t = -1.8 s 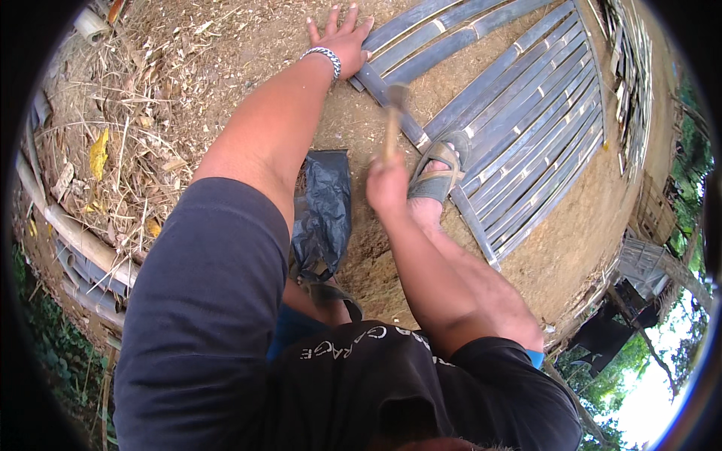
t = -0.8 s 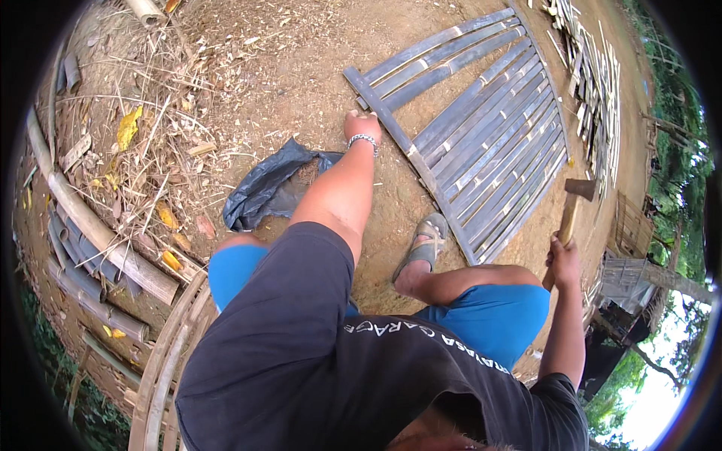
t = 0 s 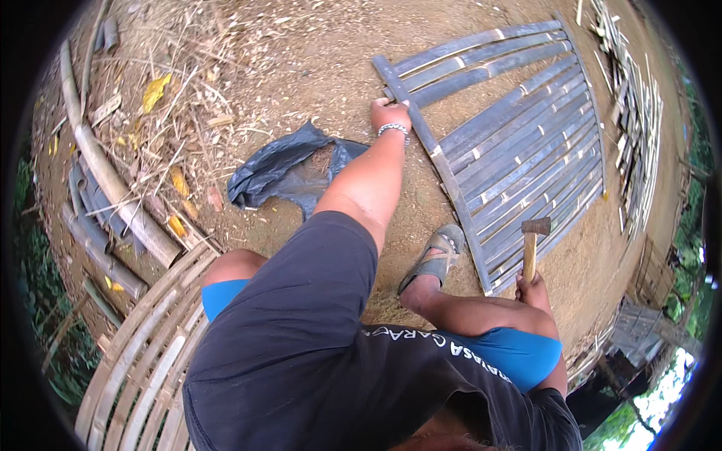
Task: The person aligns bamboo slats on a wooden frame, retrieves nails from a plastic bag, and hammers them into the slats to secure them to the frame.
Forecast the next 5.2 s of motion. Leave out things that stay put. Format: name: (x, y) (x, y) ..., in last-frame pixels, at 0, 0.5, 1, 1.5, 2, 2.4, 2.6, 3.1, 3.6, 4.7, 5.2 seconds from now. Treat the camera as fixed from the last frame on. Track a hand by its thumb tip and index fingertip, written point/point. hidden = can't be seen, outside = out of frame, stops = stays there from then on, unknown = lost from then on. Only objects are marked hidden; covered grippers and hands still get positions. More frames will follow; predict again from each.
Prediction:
wooden-handled hatchet: (530, 254) (467, 212) (404, 216) stops
gray bamboo slat: (517, 94) (517, 94) (517, 94) (524, 94) (514, 88) (512, 83) (510, 81) (524, 81) (511, 102) stops
gray bamboo slat: (523, 105) (523, 105) (523, 105) (523, 105) (523, 105) (523, 105) (523, 105) (523, 105) (536, 105) (531, 119) (520, 117)
left hand: (409, 103)/(388, 102) (340, 105)/(324, 97) (405, 151)/(391, 145) (416, 151)/(409, 151) (407, 136)/(400, 129) (401, 130)/(392, 123) (398, 126)/(386, 126) (397, 124)/(392, 131) (408, 142)/(403, 152) (413, 160)/(400, 156) (421, 155)/(413, 155)
right hand: (517, 277)/(520, 277) (485, 238)/(482, 220) (414, 190)/(412, 180) (455, 145)/(451, 124) (444, 128)/(440, 109) (439, 122)/(434, 103) (437, 121)/(433, 102) (440, 127)/(437, 105) (462, 159)/(464, 139) (468, 156)/(470, 139) (462, 148)/(466, 136)

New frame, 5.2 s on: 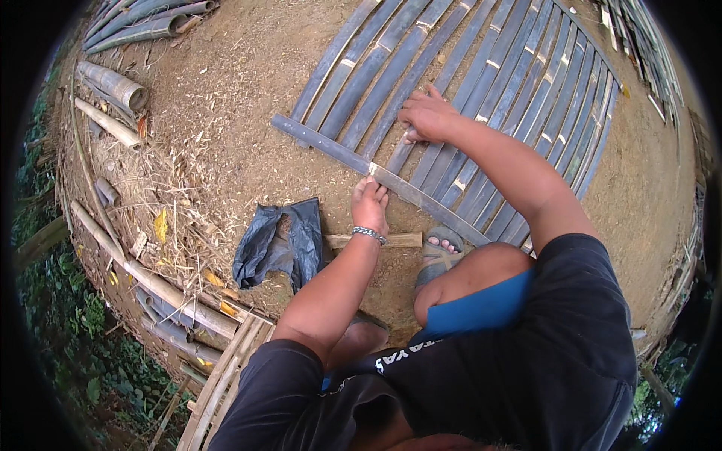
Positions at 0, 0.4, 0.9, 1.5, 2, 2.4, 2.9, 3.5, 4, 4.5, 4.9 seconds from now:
bamboo crossbar: (386, 177) (385, 178) (388, 178) (389, 179) (390, 181) (389, 180) (389, 178) (402, 187) stops
gray bamboo slat: (475, 74) (475, 76) (475, 75) (461, 78) (448, 111) stops
gray bamboo slat: (490, 80) (490, 80) (490, 80) (490, 80) (486, 80) (476, 84) (475, 84) (462, 115) stops
gray bamboo slat: hidden (499, 90) (499, 90) (499, 90) (499, 90) (499, 90) (499, 90) (499, 90) (499, 90) (487, 111) (488, 113)
left hand: (369, 177)/(371, 175) (360, 174)/(359, 171) (387, 181)/(383, 189) (379, 180)/(379, 183) (381, 183)/(380, 183) (380, 184)/(378, 181) (381, 189)/(375, 185) (397, 244)/(391, 229) (396, 291)/(389, 270) (392, 279)/(383, 257) (386, 281)/(378, 259)
right hand: (411, 142)/(411, 126) (420, 155)/(415, 134) (430, 166)/(423, 148) (417, 160)/(411, 137) (437, 176)/(429, 154) (430, 173)/(421, 149) (433, 173)/(427, 145) (413, 235)/(404, 218) (430, 218)/(425, 205) (455, 179)/(445, 171) (453, 179)/(448, 175)

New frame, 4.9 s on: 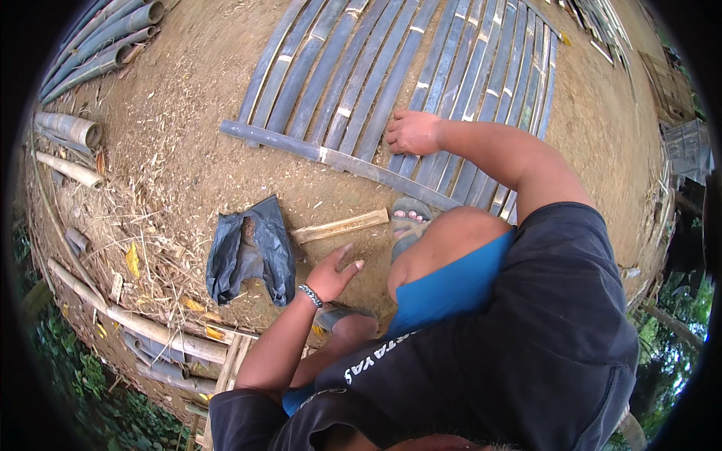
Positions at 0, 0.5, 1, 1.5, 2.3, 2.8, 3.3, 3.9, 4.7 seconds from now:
gray bamboo slat: (425, 77) (415, 80) (405, 99) stops
gray bamboo slat: (441, 80) (441, 80) (441, 83) (429, 86) (422, 98) stops
gray bamboo slat: (453, 83) (453, 83) (453, 83) (451, 89) (443, 89) (442, 91) (439, 94) (434, 108) (434, 108)
gray bamboo slat: hidden hidden hidden (463, 95) (463, 95) (463, 95) (463, 95) (459, 108) (456, 111)
left hand: (360, 265)/(347, 246) (366, 257)/(352, 238) (361, 257)/(347, 239) (356, 254)/(343, 238) (352, 254)/(339, 238) (354, 251)/(342, 236) (353, 251)/(341, 235) (365, 249)/(354, 234) (434, 212)/(417, 203)
right hand: (405, 149)/(400, 148) (400, 146)/(392, 145) (426, 156)/(412, 150) (436, 165)/(422, 156) (445, 168)/(430, 159) (444, 168)/(437, 160) stops

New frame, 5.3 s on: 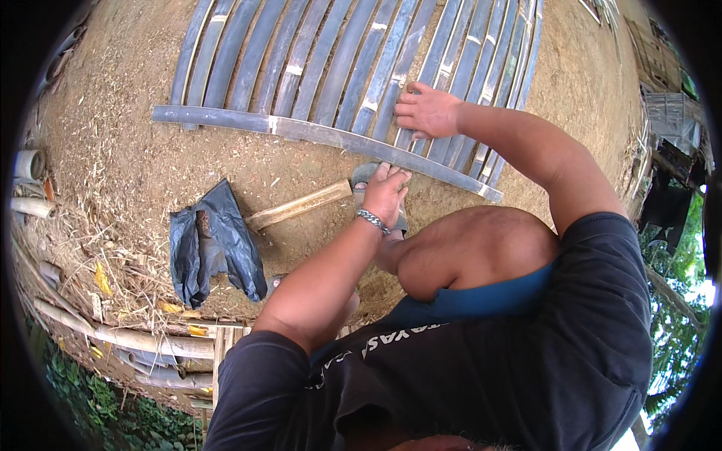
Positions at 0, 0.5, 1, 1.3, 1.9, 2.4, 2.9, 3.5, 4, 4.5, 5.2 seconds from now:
gray bamboo slat: (429, 69) (423, 64) (434, 54) stops
gray bamboo slat: (446, 72) (442, 65) (445, 67) (445, 65) (444, 76) (459, 46) stops
gray bamboo slat: (463, 77) (463, 77) (463, 77) (463, 77) (463, 77) (463, 77) (488, 71) (482, 79) (475, 63) (475, 35) (475, 35)
gray bamboo slat: hidden (478, 78) (478, 78) (478, 78) (478, 78) (492, 81) (513, 89) (502, 97) (493, 80) (489, 44) (489, 44)
left hand: (408, 171)/(395, 159) (399, 167)/(388, 163) (380, 160)/(379, 154) (385, 161)/(382, 155) (358, 170)/(353, 165) (334, 185)/(323, 174) (323, 188)/(321, 177) (345, 202)/(334, 175) (338, 197)/(326, 168) (340, 212)/(318, 186) (235, 135)/(207, 128)
right hand: (416, 138)/(402, 122) (411, 137)/(396, 119) (403, 135)/(383, 110) (403, 134)/(388, 109) (426, 138)/(434, 122) (428, 157)/(441, 145) (429, 155)/(445, 154) (433, 153)/(443, 152) (429, 148)/(440, 149) (398, 166)/(428, 145) (476, 179)/(484, 198)

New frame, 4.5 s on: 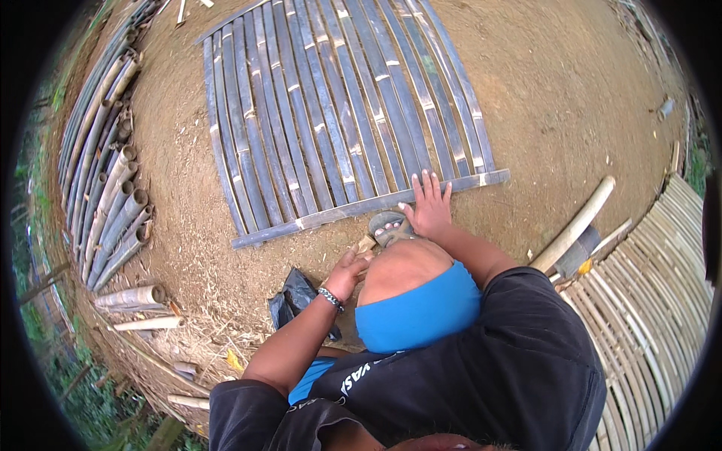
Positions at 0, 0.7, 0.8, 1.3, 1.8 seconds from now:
left hand: (366, 259)/(357, 247) (289, 238)/(273, 241) (272, 237)/(258, 248) (262, 229)/(253, 252) (262, 229)/(256, 247)
right hand: (403, 205)/(418, 175) (493, 170)/(515, 181) (491, 170)/(511, 182) stops

